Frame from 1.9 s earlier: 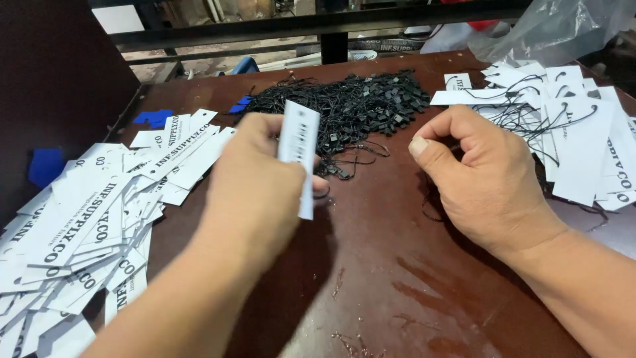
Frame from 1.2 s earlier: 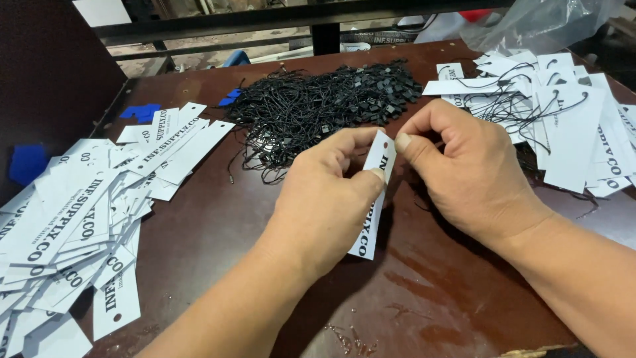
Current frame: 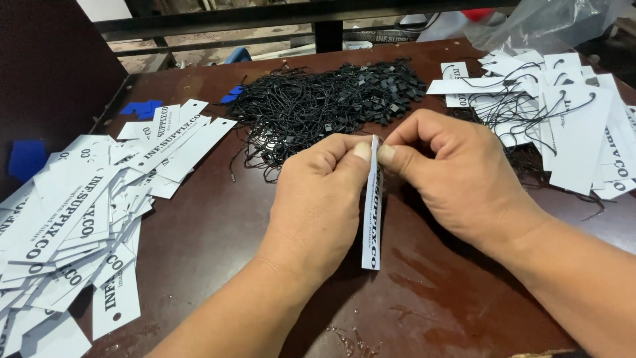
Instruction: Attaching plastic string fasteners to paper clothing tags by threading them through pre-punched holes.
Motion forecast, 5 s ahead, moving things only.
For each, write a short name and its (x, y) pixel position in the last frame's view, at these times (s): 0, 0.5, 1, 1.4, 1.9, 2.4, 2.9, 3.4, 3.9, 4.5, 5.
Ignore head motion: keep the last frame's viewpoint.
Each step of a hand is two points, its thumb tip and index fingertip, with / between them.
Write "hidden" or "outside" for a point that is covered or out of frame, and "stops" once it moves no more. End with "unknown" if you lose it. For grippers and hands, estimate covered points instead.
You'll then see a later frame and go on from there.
white printed paper tag: (373, 203) (373, 207) (407, 210) (431, 202) (411, 198) (416, 161) (423, 151) (425, 102) (521, 61) (456, 82) (456, 82)
black string fastener: (390, 174) (381, 144) (374, 142) (369, 142) (366, 174) (345, 126) (405, 119) (421, 103) (532, 73) hidden hidden
left hand: (367, 149)/(387, 153) (370, 151)/(382, 151) (378, 162)/(377, 169) (374, 157)/(375, 169) (355, 159)/(360, 167) (297, 139)/(309, 143) (339, 138)/(344, 133) (373, 178)/(379, 162) (362, 169)/(371, 156) (364, 171)/(372, 158) (359, 172)/(373, 161)
right hand: (384, 151)/(389, 162) (378, 155)/(392, 164) (384, 151)/(386, 167) (386, 152)/(381, 164) (392, 166)/(373, 159) (417, 132)/(414, 137) (433, 124)/(432, 118) (425, 127)/(448, 71) (560, 49)/(576, 62) (539, 55)/(522, 44) (381, 139)/(370, 118)

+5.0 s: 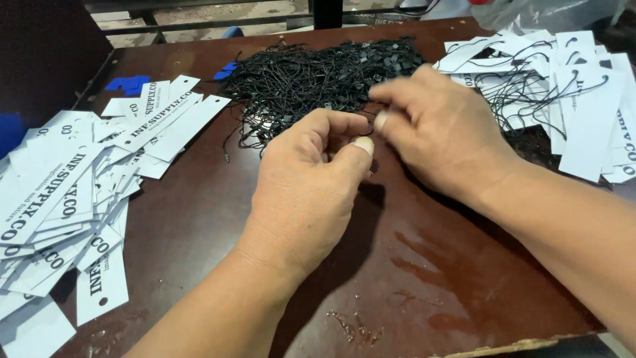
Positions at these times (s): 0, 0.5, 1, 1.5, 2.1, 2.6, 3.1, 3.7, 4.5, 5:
black string fastener: hidden hidden hidden hidden (407, 117) (399, 104) (397, 97) (431, 96) (422, 108) (423, 110)
left hand: (362, 148)/(376, 137) (359, 148)/(372, 134) (362, 148)/(372, 136) (365, 133)/(382, 132) (375, 108)/(373, 72) (380, 119)/(382, 106) (389, 123)/(389, 93) (384, 115)/(379, 118) (372, 104)/(374, 104) (366, 104)/(371, 103)
right hand: (384, 116)/(372, 94) (396, 101)/(402, 90) (396, 100)/(410, 109) (427, 97)/(417, 93) (412, 92)/(413, 102) (405, 86)/(405, 97) (405, 98)/(401, 89) (444, 65)/(439, 58) (432, 72)/(421, 82) (399, 106)/(394, 71)

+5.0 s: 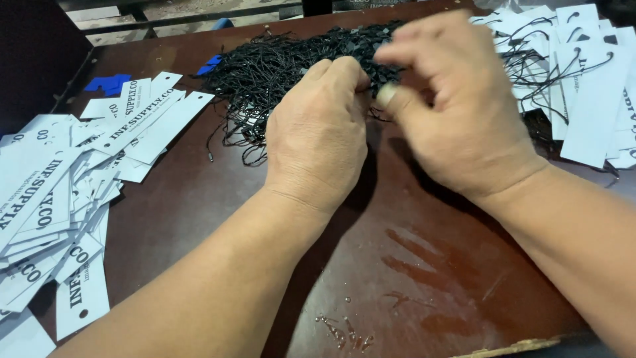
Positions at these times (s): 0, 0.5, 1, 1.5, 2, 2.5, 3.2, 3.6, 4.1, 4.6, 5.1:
white printed paper tag: (173, 127) (173, 127) (173, 127) (173, 127) (173, 127) (173, 127) (173, 127) (184, 102) (215, 82) (383, 131) (415, 130)
black string fastener: (414, 97) (415, 99) (399, 116) (406, 106) (369, 104) (371, 99) (407, 91) (421, 101) (419, 110) (407, 107) (395, 91)
left hand: (353, 94)/(358, 93) (344, 95)/(354, 101) (382, 95)/(368, 41) (349, 92)/(355, 90) (354, 96)/(354, 71) (361, 89)/(356, 65) (367, 86)/(368, 68) (194, 114)/(161, 126) (212, 80)/(201, 66) (391, 120)/(399, 93) (384, 81)/(390, 90)
right hand: (388, 94)/(380, 56) (433, 48)/(429, 68) (407, 72)/(407, 89) (428, 56)/(431, 81) (378, 111)/(364, 89) (371, 101)/(375, 106) (407, 69)/(409, 83) (434, 58)/(427, 84) (430, 70)/(418, 88) (402, 81)/(405, 96) (395, 84)/(399, 99)

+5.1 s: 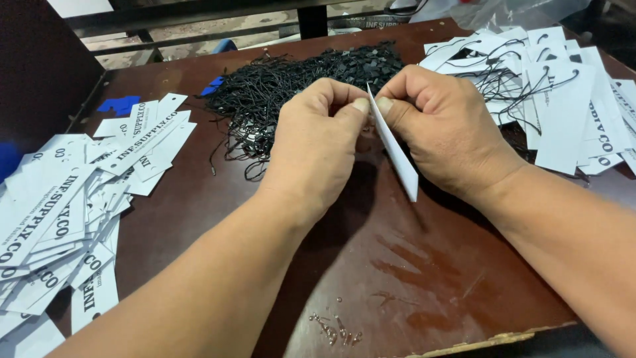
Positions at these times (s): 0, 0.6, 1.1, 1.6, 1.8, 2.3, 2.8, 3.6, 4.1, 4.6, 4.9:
white printed paper tag: (394, 144) (407, 134) (391, 150) (415, 108) (450, 89) (535, 79) (495, 120) stops
black string fastener: (372, 111) (364, 122) (356, 112) (388, 67) (422, 56) (492, 64) (451, 93) stops
left hand: (364, 102)/(370, 110) (358, 110)/(357, 124) (339, 108)/(340, 121) (260, 101)/(255, 97) (258, 126)/(263, 126) (296, 119)/(316, 120) (253, 46)/(257, 32) (248, 65)/(247, 52) (234, 57)/(244, 44) (223, 53)/(233, 52) (223, 59)/(229, 58)
right hand: (375, 104)/(380, 117) (378, 124)/(376, 129) (382, 115)/(371, 120) (435, 72)/(429, 75) (466, 51)/(469, 36) (548, 19)/(542, 26) (311, 173)/(283, 108) (283, 207)/(247, 137) (280, 216)/(243, 158) (285, 222)/(246, 174) (301, 243)/(250, 213)

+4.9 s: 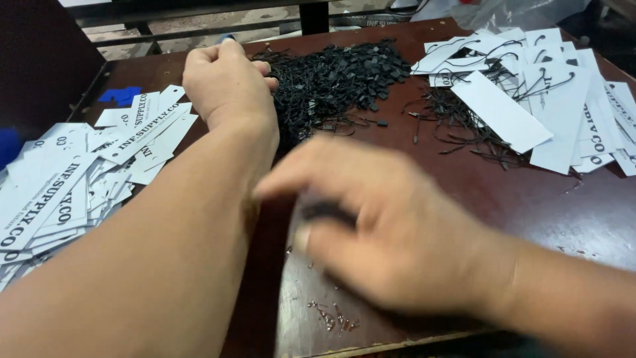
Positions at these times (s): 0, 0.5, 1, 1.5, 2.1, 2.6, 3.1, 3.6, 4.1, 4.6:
black string fastener: hidden hidden (320, 143) (365, 96) (359, 103) (354, 107) (345, 152) (336, 140) (369, 169) (370, 171)
left hand: (230, 50)/(236, 49) (216, 112)/(228, 107) (284, 97)/(292, 94) (312, 118)/(320, 124) (309, 107)/(313, 111) (314, 108)/(316, 110) (313, 118)/(327, 89) (327, 121)/(334, 84) (200, 111)/(179, 93) (140, 143)/(106, 140)
right hand: (307, 228)/(259, 197) (357, 127)/(344, 122) (320, 130)/(332, 141) (404, 77)/(396, 67) (401, 81)/(388, 50) (376, 87)/(371, 92) (356, 109)/(345, 89) (339, 133)/(339, 134) (351, 118)/(358, 129) (349, 120)/(356, 131)

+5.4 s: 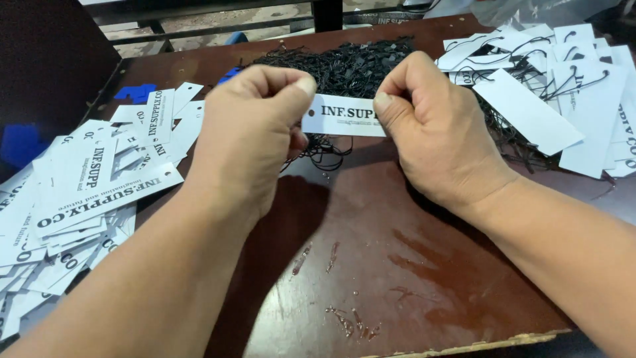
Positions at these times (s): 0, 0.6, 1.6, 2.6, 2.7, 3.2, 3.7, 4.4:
white printed paper tag: (358, 115) (348, 127) (374, 161) (398, 125) (400, 125) (391, 132) (408, 103) (473, 65)
black string fastener: (402, 169) (381, 137) (374, 123) (373, 98) (372, 101) (357, 103) (402, 84) (445, 115)
left hand: (312, 83)/(312, 89) (328, 79)/(313, 82) (366, 101)/(361, 116) (334, 109)/(339, 122) (333, 113)/(333, 119) (314, 98)/(307, 104) (295, 89)/(285, 104) (373, 130)/(355, 136)
right hand: (384, 95)/(389, 108) (380, 94)/(386, 107) (361, 107)/(365, 125) (416, 90)/(415, 97) (418, 89)/(419, 96) (406, 94)/(409, 75) (425, 99)/(422, 71) (528, 61)/(531, 60)

